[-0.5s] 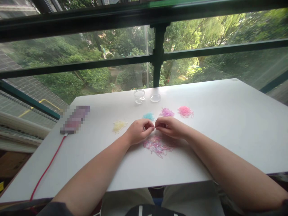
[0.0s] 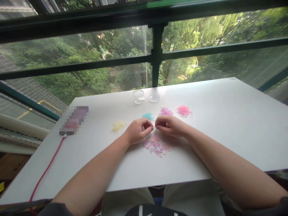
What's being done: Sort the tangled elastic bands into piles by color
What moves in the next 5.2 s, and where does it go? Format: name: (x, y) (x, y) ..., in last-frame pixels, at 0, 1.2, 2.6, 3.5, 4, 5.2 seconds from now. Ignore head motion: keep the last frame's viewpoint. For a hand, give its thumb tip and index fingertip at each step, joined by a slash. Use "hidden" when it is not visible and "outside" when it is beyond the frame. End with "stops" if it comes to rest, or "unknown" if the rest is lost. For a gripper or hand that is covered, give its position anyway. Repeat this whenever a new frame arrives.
left hand: (152, 128)/(152, 129) (151, 127)/(151, 127) (149, 126)/(151, 127) (154, 135)/(155, 134) (153, 132)/(153, 134) (147, 132)/(154, 135)
right hand: (158, 128)/(158, 129) (159, 126)/(159, 127) (162, 138)/(159, 134) (161, 132)/(159, 133) (162, 131)/(160, 132) (160, 129)/(158, 131)

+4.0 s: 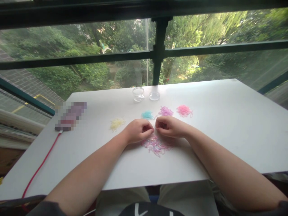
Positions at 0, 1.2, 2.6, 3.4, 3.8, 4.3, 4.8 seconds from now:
left hand: (152, 131)/(152, 133) (146, 131)/(153, 133) (151, 129)/(150, 131) stops

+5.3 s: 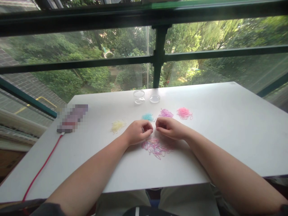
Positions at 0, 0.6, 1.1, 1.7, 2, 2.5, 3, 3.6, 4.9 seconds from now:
pinkish-purple elastic band: hidden hidden (156, 119) (156, 119) (156, 119) (157, 118) (166, 113) (166, 111) hidden
right hand: (159, 130)/(159, 130) (157, 134)/(153, 129) (158, 132)/(158, 133) (164, 131)/(164, 133) (166, 126)/(163, 125) (160, 118)/(158, 119) (169, 113)/(166, 113) (168, 113)/(165, 113) (158, 129)/(159, 130)

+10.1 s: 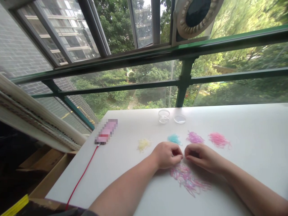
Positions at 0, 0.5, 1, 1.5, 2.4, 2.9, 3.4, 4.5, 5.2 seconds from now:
right hand: (189, 157)/(189, 161) (189, 158)/(190, 159) (189, 156)/(189, 157) (188, 155)/(189, 156) (186, 160)/(186, 155) (189, 154)/(188, 156) stops

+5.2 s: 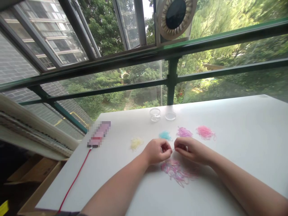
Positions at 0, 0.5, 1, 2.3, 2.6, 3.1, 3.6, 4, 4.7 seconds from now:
pale pink elastic band: (173, 149) (173, 150) (173, 150) (189, 134) (187, 135) hidden hidden hidden hidden
left hand: (170, 153)/(170, 153) (169, 153)/(170, 154) (168, 153)/(170, 153) (170, 153)/(169, 154) (170, 153)/(169, 154) (164, 154)/(171, 154) (169, 157)/(173, 157) (170, 155)/(172, 154) (168, 155)/(175, 157)
right hand: (178, 150)/(178, 152) (178, 151)/(179, 152) (179, 151)/(178, 152) (191, 135)/(189, 135) (190, 136)/(188, 136) (191, 132)/(189, 133) (185, 160)/(180, 160) (184, 162)/(179, 165) (181, 156)/(181, 157)

